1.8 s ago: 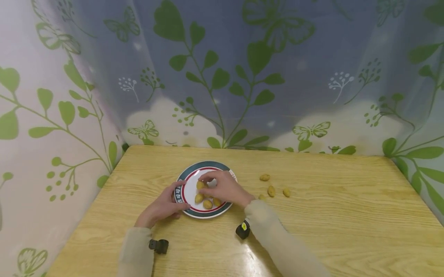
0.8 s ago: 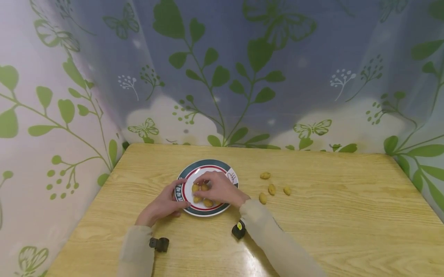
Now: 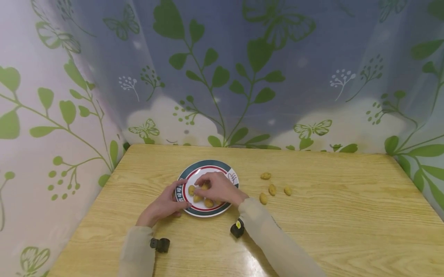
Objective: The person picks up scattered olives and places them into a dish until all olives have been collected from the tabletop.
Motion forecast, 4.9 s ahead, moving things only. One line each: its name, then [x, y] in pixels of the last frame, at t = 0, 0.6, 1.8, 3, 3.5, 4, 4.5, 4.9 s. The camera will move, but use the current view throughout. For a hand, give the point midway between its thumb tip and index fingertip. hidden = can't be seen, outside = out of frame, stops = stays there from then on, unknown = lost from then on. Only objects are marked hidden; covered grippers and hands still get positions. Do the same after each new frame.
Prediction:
right hand: [196, 186] [203, 184] [227, 177] [249, 182] [256, 185] [263, 191] [264, 194] [262, 194]

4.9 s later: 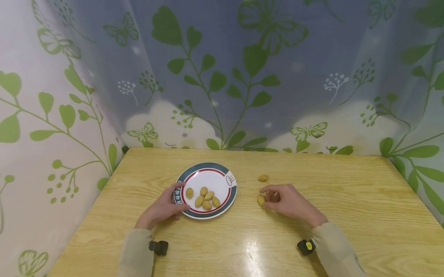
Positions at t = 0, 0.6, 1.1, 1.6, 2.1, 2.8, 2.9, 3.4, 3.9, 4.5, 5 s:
yellow-green olive: [261, 200] [260, 199] [259, 199] [253, 192] [240, 188] [224, 186] [222, 186] [212, 186] [206, 184] [200, 184] [198, 184]
right hand: [260, 196] [258, 198] [257, 197] [250, 191] [238, 185] [223, 184] [221, 184] [212, 184] [207, 183] [201, 182] [198, 183]

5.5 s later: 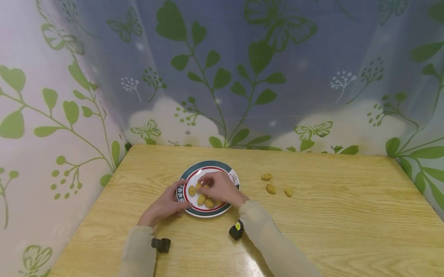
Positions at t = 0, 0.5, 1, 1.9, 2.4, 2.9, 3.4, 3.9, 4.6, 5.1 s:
right hand: [199, 185] [202, 183] [207, 182] [223, 179] [232, 179] [243, 179] [251, 181] [259, 182] [272, 182] [282, 183]

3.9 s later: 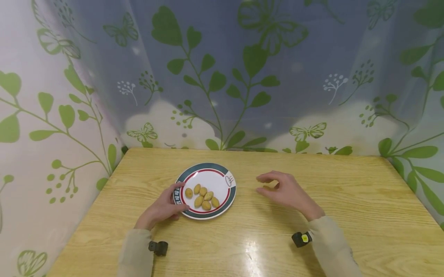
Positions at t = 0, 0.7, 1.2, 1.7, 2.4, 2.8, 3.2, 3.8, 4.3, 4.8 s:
right hand: [255, 183] [268, 183] [278, 183] [283, 186] [282, 189] [281, 190] [281, 190] [279, 189] [275, 189] [275, 189]

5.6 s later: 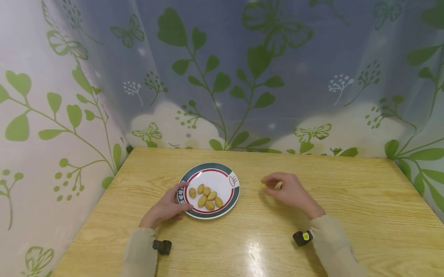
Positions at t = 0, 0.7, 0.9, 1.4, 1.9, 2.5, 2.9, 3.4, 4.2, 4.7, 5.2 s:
yellow-green olive: [264, 186] [244, 188] [240, 188] [229, 192] [225, 194] [222, 196] stops
right hand: [261, 184] [242, 186] [238, 187] [228, 190] [224, 192] [224, 193] [225, 191] [229, 190] [243, 186] [253, 186] [262, 185]

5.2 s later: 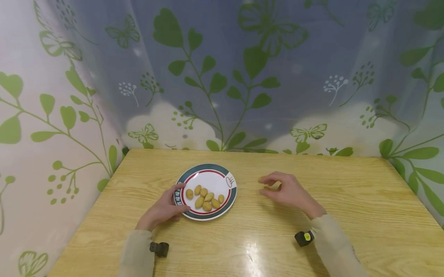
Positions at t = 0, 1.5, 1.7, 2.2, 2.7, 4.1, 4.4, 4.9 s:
yellow-green olive: hidden [268, 191] [267, 191] [268, 191] [269, 191] [248, 188] [242, 188] [234, 188]
right hand: [259, 185] [268, 187] [267, 188] [265, 189] [265, 190] [245, 187] [240, 187] [233, 187]

